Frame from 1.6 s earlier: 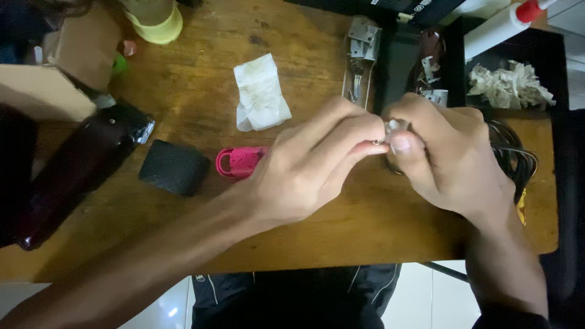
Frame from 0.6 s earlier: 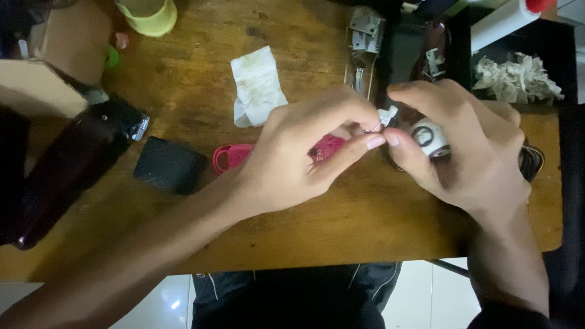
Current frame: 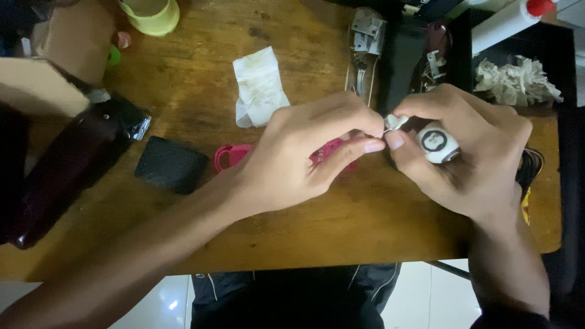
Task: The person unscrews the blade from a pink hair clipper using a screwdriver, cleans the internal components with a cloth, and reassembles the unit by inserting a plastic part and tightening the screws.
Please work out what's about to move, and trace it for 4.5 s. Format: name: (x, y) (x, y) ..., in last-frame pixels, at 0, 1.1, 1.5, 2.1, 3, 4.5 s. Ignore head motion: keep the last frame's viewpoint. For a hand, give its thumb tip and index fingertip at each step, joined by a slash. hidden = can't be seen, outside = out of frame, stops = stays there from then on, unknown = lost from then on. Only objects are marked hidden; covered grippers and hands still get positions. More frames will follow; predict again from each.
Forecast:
small metal spring: (385, 132) (392, 140) (389, 136) (383, 131) (391, 148) hidden
small white plastic part: (395, 122) (409, 130) (405, 126) (391, 129) (406, 151) (386, 108)
screwdriver with red and white handle: (438, 144) (456, 140) (449, 144) (436, 154) (454, 168) (425, 145)
left hand: (385, 150)/(383, 140) (383, 156)/(384, 144) (381, 151)/(382, 140) (380, 140)/(381, 124) (377, 163)/(384, 155) (356, 126)/(370, 111)
right hand: (392, 127)/(403, 111) (412, 140)/(406, 121) (400, 131)/(407, 115) (374, 139)/(402, 111) (397, 149)/(410, 121) (380, 127)/(402, 97)

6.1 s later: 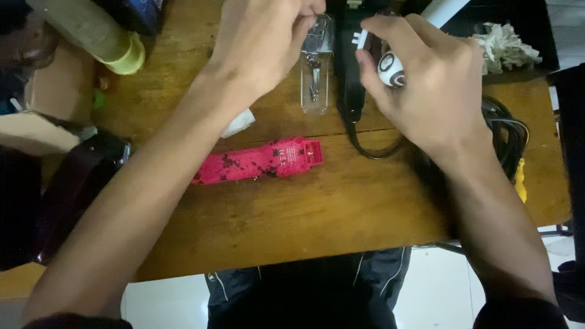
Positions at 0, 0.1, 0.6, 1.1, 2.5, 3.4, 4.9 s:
small white plastic part: (360, 39) (359, 41) (350, 44) (327, 44) hidden hidden hidden
screwdriver with red and white handle: (393, 69) (391, 71) (382, 71) (369, 66) (452, 80) (406, 50) (469, 59)
pink hair clipper: (256, 163) (256, 163) (256, 163) (256, 163) (300, 170) (298, 164) (251, 148)
left hand: (305, 10)/(313, 9) (300, 19)/(314, 17) (304, 20)/(305, 4) (272, 106)/(262, 109) (287, 174)/(277, 120) (290, 173)/(280, 120) (293, 42)/(301, 47)
right hand: (367, 52)/(375, 32) (365, 52)/(374, 32) (354, 56)/(364, 40) (332, 52)/(341, 43) (412, 78)/(413, 60) (388, 61)/(392, 43) (458, 79)/(465, 69)

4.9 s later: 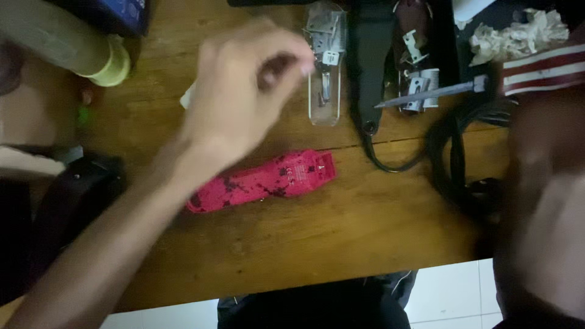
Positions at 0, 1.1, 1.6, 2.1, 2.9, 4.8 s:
screwdriver with red and white handle: (512, 80) (514, 77) hidden hidden (464, 146) hidden
pink hair clipper: (262, 181) (262, 181) (262, 181) (262, 181) (265, 183) (275, 59)
left hand: (305, 62)/(315, 67) (293, 196)/(296, 189) (232, 264)/(220, 248) (155, 262)/(107, 238) (264, 210)/(236, 175) (268, 100)/(227, 73)
right hand: (496, 103)/(505, 90) (483, 98)/(491, 87) unknown

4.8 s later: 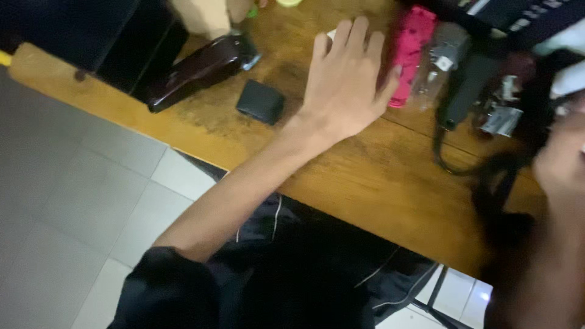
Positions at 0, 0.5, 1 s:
stained white tissue: (331, 36) outside (292, 19)
left hand: (386, 71)/(368, 39) (287, 17)/outside (201, 96)/(181, 53)

